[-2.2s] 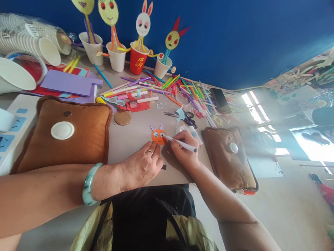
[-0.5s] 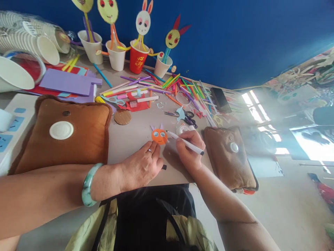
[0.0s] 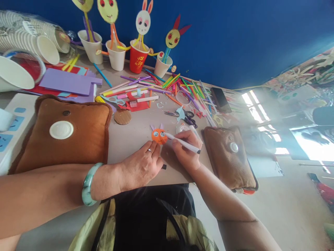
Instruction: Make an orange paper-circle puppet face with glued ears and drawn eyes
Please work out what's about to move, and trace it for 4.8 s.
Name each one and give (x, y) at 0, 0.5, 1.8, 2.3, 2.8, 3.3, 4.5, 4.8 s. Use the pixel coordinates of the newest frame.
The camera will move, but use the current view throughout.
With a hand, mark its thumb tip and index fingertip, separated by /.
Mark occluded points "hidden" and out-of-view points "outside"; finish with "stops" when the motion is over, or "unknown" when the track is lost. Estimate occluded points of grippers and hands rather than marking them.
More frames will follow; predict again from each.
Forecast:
white marker pen: (183, 142) (177, 142) (176, 142) (176, 142) (175, 142) (174, 143) (186, 141) (182, 142)
right hand: (175, 139)/(176, 140) (170, 139)/(171, 141) (169, 139)/(171, 141) (169, 139)/(170, 141) (168, 140)/(170, 141) (168, 141)/(169, 141) (180, 138)/(181, 139) (177, 139)/(178, 141)

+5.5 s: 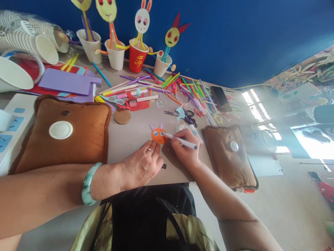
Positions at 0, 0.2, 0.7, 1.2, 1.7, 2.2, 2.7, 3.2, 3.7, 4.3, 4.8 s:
white marker pen: (181, 140) (181, 140) (183, 141) (185, 142) (185, 142) (190, 141) (190, 138) (178, 139) stops
right hand: (175, 138)/(176, 140) (176, 138)/(178, 140) (178, 139)/(180, 142) (179, 139)/(181, 141) (178, 139)/(180, 141) (182, 137)/(183, 139) (183, 134)/(183, 135) (171, 138)/(172, 139) stops

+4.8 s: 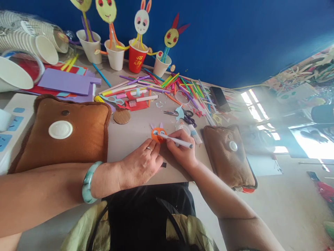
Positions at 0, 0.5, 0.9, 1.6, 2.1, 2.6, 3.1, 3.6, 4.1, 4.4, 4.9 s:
right hand: (169, 138)/(170, 140) (169, 138)/(171, 139) (168, 138)/(170, 139) (169, 140)/(170, 141) (175, 136)/(177, 139) stops

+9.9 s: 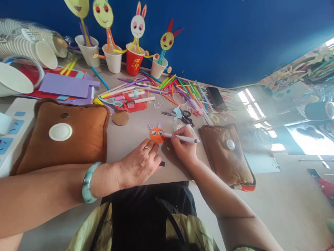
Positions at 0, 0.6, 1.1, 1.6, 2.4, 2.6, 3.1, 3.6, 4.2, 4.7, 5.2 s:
white marker pen: (181, 137) (185, 134) (189, 136) (187, 139) (185, 146) (183, 146) (180, 145) (178, 148) (178, 148) (180, 145) (198, 145)
small black marker cap: (162, 164) (162, 164) (162, 164) (162, 164) (163, 154) (162, 154) (160, 155) (160, 156) (160, 156) (161, 156) (176, 150)
left hand: (161, 165)/(153, 157) (161, 164)/(153, 159) (160, 161)/(154, 156) (160, 159)/(154, 156) (162, 157)/(154, 155) (162, 157)/(154, 154) (160, 156)/(154, 152) (160, 157)/(154, 153) (161, 158)/(154, 155) (163, 161)/(156, 153) (160, 159)/(155, 154)
right hand: (174, 135)/(175, 138) (180, 132)/(183, 136) (183, 133)/(186, 137) unknown

